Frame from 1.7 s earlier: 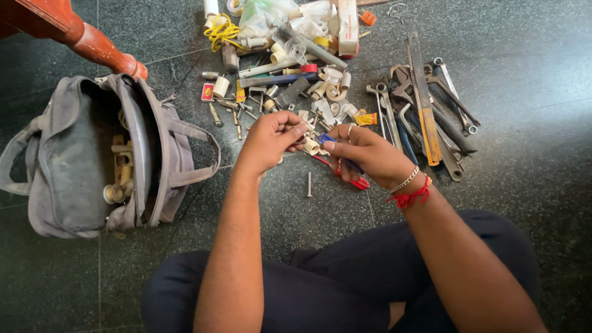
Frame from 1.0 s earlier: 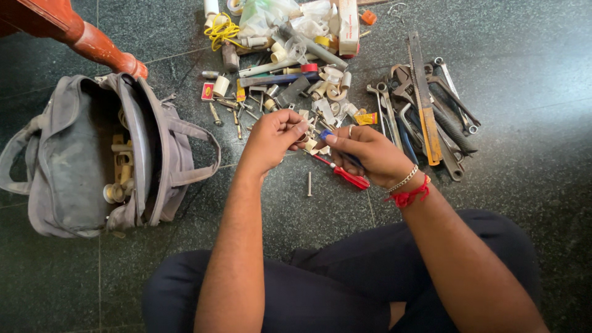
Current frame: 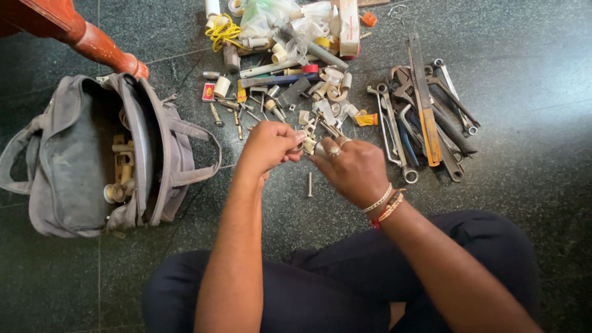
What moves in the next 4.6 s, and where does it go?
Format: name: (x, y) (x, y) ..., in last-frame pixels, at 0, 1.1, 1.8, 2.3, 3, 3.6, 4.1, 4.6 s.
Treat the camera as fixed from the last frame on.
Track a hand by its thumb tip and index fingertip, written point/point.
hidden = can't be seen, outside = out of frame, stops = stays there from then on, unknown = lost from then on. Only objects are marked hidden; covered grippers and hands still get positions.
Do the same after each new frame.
small metal fitting with wire: (303, 138) (308, 130) (309, 127) (310, 135) (311, 126) stops
left hand: (302, 136)/(302, 145) (306, 129)/(310, 125) (306, 128)/(310, 124) (310, 135)/(308, 140) (311, 129)/(313, 125) (310, 130)/(313, 123) (308, 128)/(311, 125) (305, 125)/(307, 131)
right hand: (310, 159)/(323, 145) (324, 146)/(322, 154) (332, 137)/(326, 151) (324, 154)/(333, 140) (319, 151)/(332, 137) (333, 145)/(327, 149) (330, 142)/(330, 154) (317, 154)/(328, 130)

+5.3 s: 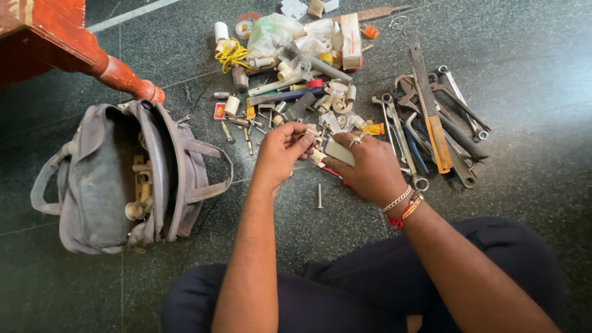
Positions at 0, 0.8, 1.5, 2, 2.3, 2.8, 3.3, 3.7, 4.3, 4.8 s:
left hand: (311, 136)/(314, 132) (310, 132)/(314, 130) (312, 135)/(317, 131) (313, 137)/(317, 135) (311, 137)/(316, 135) (312, 137)/(317, 136) (312, 136)/(314, 141) (305, 135)/(307, 147) (305, 133)/(310, 137) (306, 133)/(312, 132)
right hand: (325, 161)/(335, 138) (337, 146)/(329, 152) (343, 138)/(328, 156) (342, 142)/(329, 157) (341, 143)/(331, 157) (342, 143)/(335, 160) (327, 158)/(336, 145) (326, 162)/(329, 139) (334, 142)/(329, 145) (341, 137)/(329, 154)

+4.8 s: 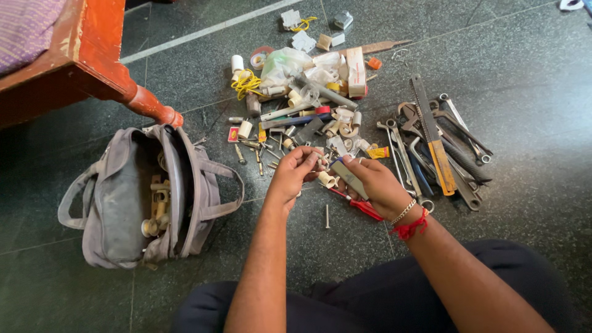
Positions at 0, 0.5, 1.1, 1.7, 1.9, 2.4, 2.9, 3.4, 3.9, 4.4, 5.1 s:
blue and grey flat-bodied tool: (350, 178) (347, 180) (349, 180) (351, 175) (355, 185) (352, 188) (352, 173) (352, 171) (352, 171) (353, 168) (361, 165)
small metal fitting with wire: (320, 155) (323, 158) (323, 159) (325, 164) (325, 163) (325, 158) (325, 158) (326, 158) (327, 159) (328, 160) (337, 165)
left hand: (314, 155)/(320, 155) (318, 157)/(323, 159) (319, 159)/(322, 160) (321, 161)/(323, 163) (323, 162)/(325, 164) (324, 158)/(326, 159) (321, 156)/(327, 156) (321, 155)/(328, 156) (322, 157)/(329, 155) (324, 160)/(329, 157) (335, 168)/(338, 163)
right hand: (347, 159)/(336, 175) (343, 164)/(336, 177) (341, 168)/(335, 174) (335, 178)/(343, 189) (340, 172)/(343, 189) (343, 167)/(335, 185) (337, 174)/(347, 184) (335, 176)/(346, 170) (336, 175)/(347, 173) (337, 173)/(347, 172) (342, 170)/(348, 167)

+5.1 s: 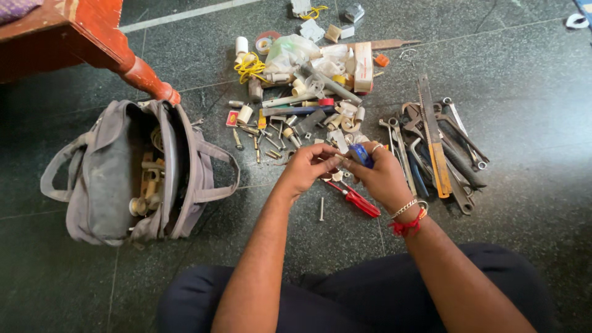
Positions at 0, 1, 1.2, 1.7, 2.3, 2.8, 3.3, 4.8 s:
small metal fitting with wire: (339, 157) (342, 155) (341, 155) (343, 159) (347, 151) (346, 154) (345, 153) (328, 151)
left hand: (337, 161)/(340, 156) (338, 157)/(342, 155) (338, 158)/(341, 155) (339, 158)/(343, 161) (339, 154)/(341, 154) (343, 164)/(339, 161) (341, 163)/(340, 155) (324, 149)/(328, 147)
right hand: (345, 163)/(351, 160) (348, 158)/(346, 159) (350, 158)/(347, 161) (350, 163)/(353, 163) (360, 148)/(356, 150) (359, 150)/(357, 151) (360, 146)/(356, 152) (340, 168)/(347, 173)

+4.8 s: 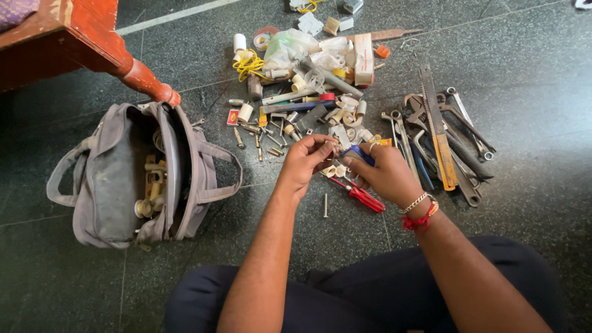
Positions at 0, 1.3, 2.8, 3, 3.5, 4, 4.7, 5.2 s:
blue and grey flat-bodied tool: (361, 157) (353, 165) (358, 164) (359, 167) (358, 181) (358, 182) (359, 170) (357, 166)
left hand: (330, 144)/(334, 142) (332, 149)/(333, 151) (332, 147)/(333, 151) (334, 150)/(334, 152) (334, 154)/(334, 153) (333, 154)/(334, 155) (323, 146)/(329, 144) (324, 143)/(327, 144)
right hand: (346, 163)/(353, 168) (345, 168)/(352, 152) (344, 163)/(352, 158) (344, 163)/(351, 161) (351, 159)/(344, 170) (353, 160)/(342, 173) (359, 146)/(343, 162) (341, 166)/(351, 154)

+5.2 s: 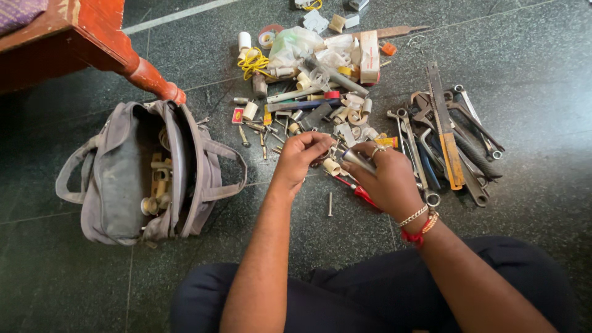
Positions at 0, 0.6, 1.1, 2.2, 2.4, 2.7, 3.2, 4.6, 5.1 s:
blue and grey flat-bodied tool: (361, 164) (357, 161) (355, 162) (359, 173) (362, 181) (359, 181) (359, 156) (355, 166) (358, 174)
small metal fitting with wire: (333, 143) (331, 147) (332, 148) (334, 153) (334, 150) (335, 150) (329, 143) (333, 153) (336, 159)
left hand: (327, 141)/(331, 142) (330, 145)/(330, 151) (330, 146)/(329, 154) (336, 150)/(334, 154) (337, 152)/(335, 152) (332, 147)/(337, 147) (324, 140)/(329, 143) (332, 151)/(331, 156) (337, 156)/(336, 158)
right hand: (345, 164)/(355, 152) (344, 166)/(355, 148) (345, 167)/(354, 149) (346, 166)/(353, 174) (353, 162)/(348, 175) (357, 158)/(347, 175) (351, 155)/(352, 153) (343, 171)/(355, 152) (348, 173)/(348, 176)

